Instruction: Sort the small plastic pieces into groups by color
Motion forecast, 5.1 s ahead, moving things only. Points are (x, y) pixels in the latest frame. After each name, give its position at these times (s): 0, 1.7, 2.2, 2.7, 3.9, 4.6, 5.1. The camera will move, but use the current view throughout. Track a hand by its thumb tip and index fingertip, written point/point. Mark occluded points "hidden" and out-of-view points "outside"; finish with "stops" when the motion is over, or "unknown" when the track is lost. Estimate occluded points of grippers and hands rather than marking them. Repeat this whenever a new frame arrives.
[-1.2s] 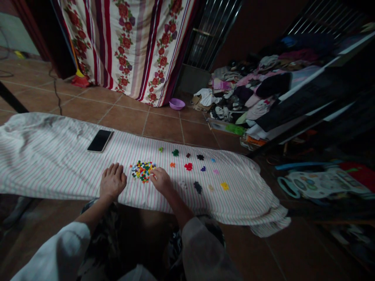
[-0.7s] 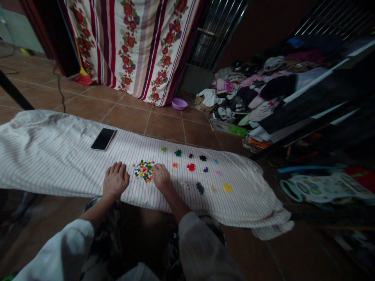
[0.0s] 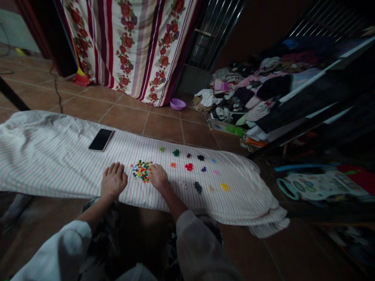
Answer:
small yellow plastic piece: (150, 172) hidden (229, 188) hidden hidden hidden hidden
small yellow-orange plastic pieces: hidden hidden hidden hidden (156, 166) (159, 167) (178, 168)

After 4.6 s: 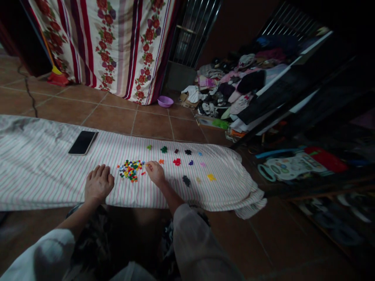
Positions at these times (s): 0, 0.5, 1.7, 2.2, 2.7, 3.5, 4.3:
small yellow-orange plastic pieces: (147, 165) (166, 164) (211, 173) (208, 178) (206, 176) (206, 175) (206, 171)
right hand: (147, 167)/(145, 166) (166, 166)/(164, 164) (212, 175)/(210, 174) (206, 177)/(204, 176) (205, 176)/(203, 176) (206, 176)/(204, 175) (206, 172)/(203, 170)

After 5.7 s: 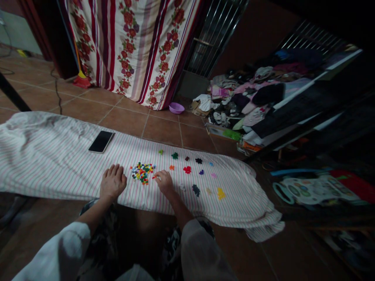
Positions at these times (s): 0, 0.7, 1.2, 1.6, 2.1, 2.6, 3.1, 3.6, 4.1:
small orange plastic pieces: (154, 177) (158, 173) (172, 167) (173, 167) (171, 167) stops
right hand: (156, 178)/(153, 178) (159, 175)/(155, 175) (172, 168)/(169, 166) (176, 168)/(172, 166) (172, 169)/(168, 166) (169, 170)/(165, 166) stops

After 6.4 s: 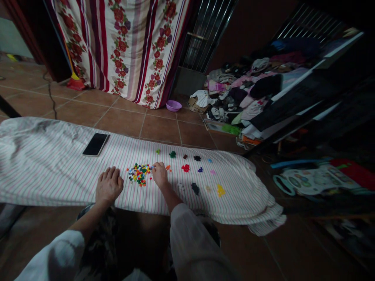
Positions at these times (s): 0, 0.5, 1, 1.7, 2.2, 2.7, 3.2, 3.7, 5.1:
small light blue plastic piece: (154, 166) (157, 165) (186, 158) (211, 162) (211, 161) (208, 160) (208, 160) hidden hidden
right hand: (155, 168)/(151, 168) (157, 168)/(154, 167) (185, 161)/(183, 159) (214, 165)/(211, 163) (212, 165)/(210, 160) (208, 163)/(205, 158) (210, 163)/(206, 158) unknown

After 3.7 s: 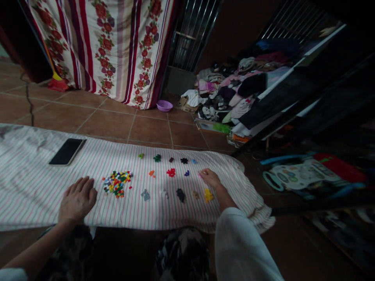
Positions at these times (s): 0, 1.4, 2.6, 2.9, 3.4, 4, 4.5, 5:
small red plastic piece: hidden hidden (130, 188) (130, 188) (131, 185) (133, 181) (143, 177) (173, 172)

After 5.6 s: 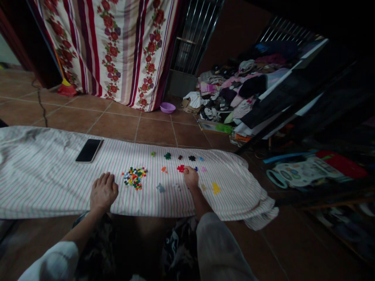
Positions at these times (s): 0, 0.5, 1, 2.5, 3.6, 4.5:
right hand: (187, 171)/(183, 168) (177, 169)/(173, 167) (140, 194)/(139, 184) (135, 187)/(129, 184) (128, 174)/(123, 175) (127, 173)/(125, 174)

